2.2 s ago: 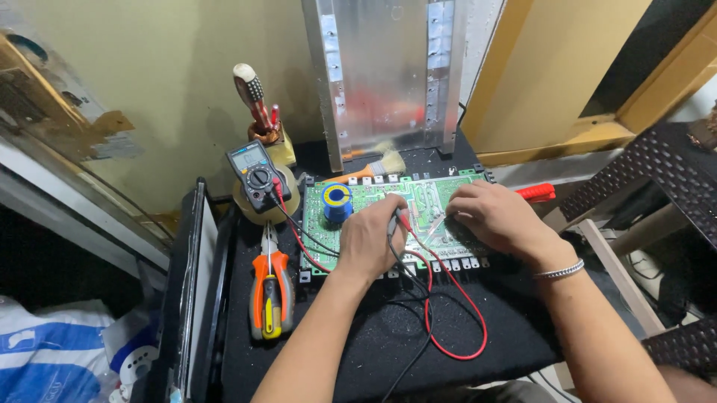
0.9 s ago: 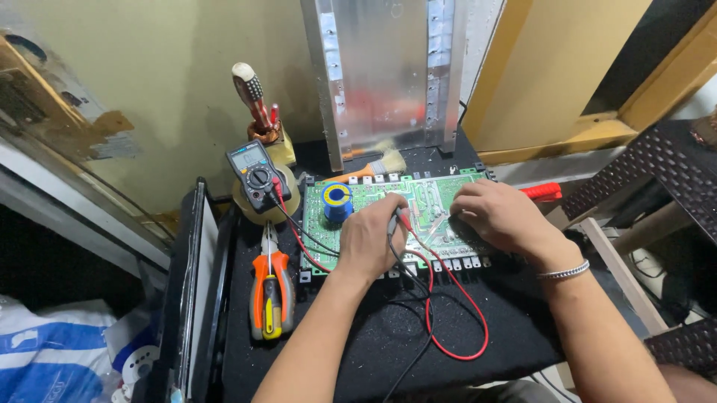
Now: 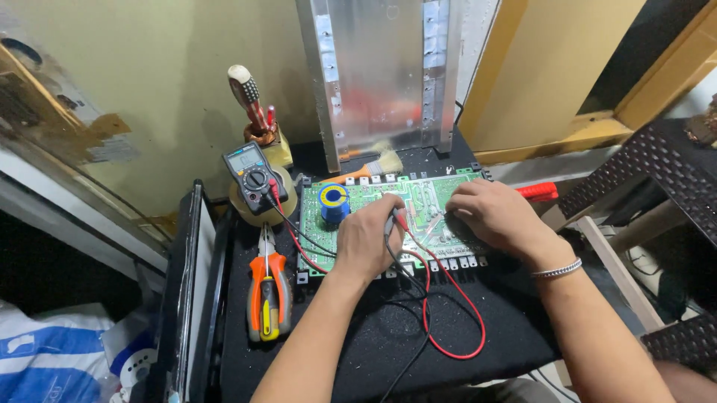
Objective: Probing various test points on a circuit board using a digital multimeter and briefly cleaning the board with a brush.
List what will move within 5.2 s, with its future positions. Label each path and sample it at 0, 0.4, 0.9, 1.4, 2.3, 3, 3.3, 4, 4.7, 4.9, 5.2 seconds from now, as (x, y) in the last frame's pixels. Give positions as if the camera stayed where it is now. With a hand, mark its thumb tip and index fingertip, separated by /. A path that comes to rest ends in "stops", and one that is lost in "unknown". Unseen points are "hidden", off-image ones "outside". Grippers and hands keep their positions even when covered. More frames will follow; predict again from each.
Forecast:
red utility knife: (529, 193) (530, 192) (530, 193) (526, 194) (544, 225) (539, 229) (539, 230) (567, 232) (485, 290) stops
multimeter probe with red lead: (401, 218) (401, 219) (401, 218) (401, 219) (403, 218) (403, 220) (405, 220) (402, 219) (345, 220) (363, 227) (367, 224)
multimeter probe with black lead: (390, 223) (389, 224) (390, 223) (390, 223) (391, 224) (392, 225) (394, 225) (391, 224) (338, 232) (354, 239) (360, 236)
left hand: (399, 213)/(400, 218) (398, 213)/(401, 220) (398, 213)/(400, 220) (399, 213)/(401, 221) (399, 213)/(400, 217) (401, 214)/(403, 216) (401, 214)/(403, 216) (398, 214)/(401, 215) (356, 195)/(368, 189) (372, 198)/(385, 197) (379, 201)/(390, 200)
right hand: (455, 213)/(457, 213) (457, 216)/(458, 216) (456, 216)/(458, 215) (455, 218)/(456, 216) (451, 217)/(459, 216) (448, 216)/(457, 216) (447, 215)/(456, 214) (473, 207)/(479, 204) (440, 257)/(441, 253) (397, 160)/(402, 157) (360, 175)/(359, 164)

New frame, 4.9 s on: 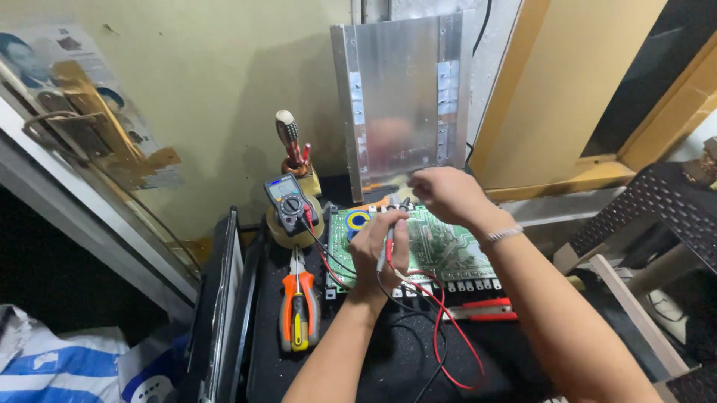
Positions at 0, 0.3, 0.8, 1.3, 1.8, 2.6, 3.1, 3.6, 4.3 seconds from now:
orange-handled paintbrush: (387, 201) (377, 204) (448, 155) (454, 216) (449, 215) (410, 190) stops
multimeter probe with red lead: (390, 243) (393, 241) (404, 245) (417, 243) (418, 240) (424, 244) (495, 208) (494, 226) (491, 228)
multimeter probe with black lead: (382, 253) (387, 251) (396, 254) (408, 246) (408, 245) (414, 249) (427, 250) stops
left hand: (398, 218)/(409, 218) (404, 221)/(414, 220) (415, 226)/(422, 226) (415, 236)/(418, 243) (417, 237)/(418, 244) (425, 241)/(428, 239) (438, 240)/(443, 220) (442, 247)/(442, 242) (440, 247)/(442, 245)
right hand: (416, 191)/(421, 189) (381, 205)/(380, 196) (444, 181)/(448, 152) (454, 228)/(459, 222) (446, 227)/(451, 223) (488, 254)/(472, 233) (497, 203)/(489, 202) (474, 227)/(473, 233) (473, 230)/(472, 233)

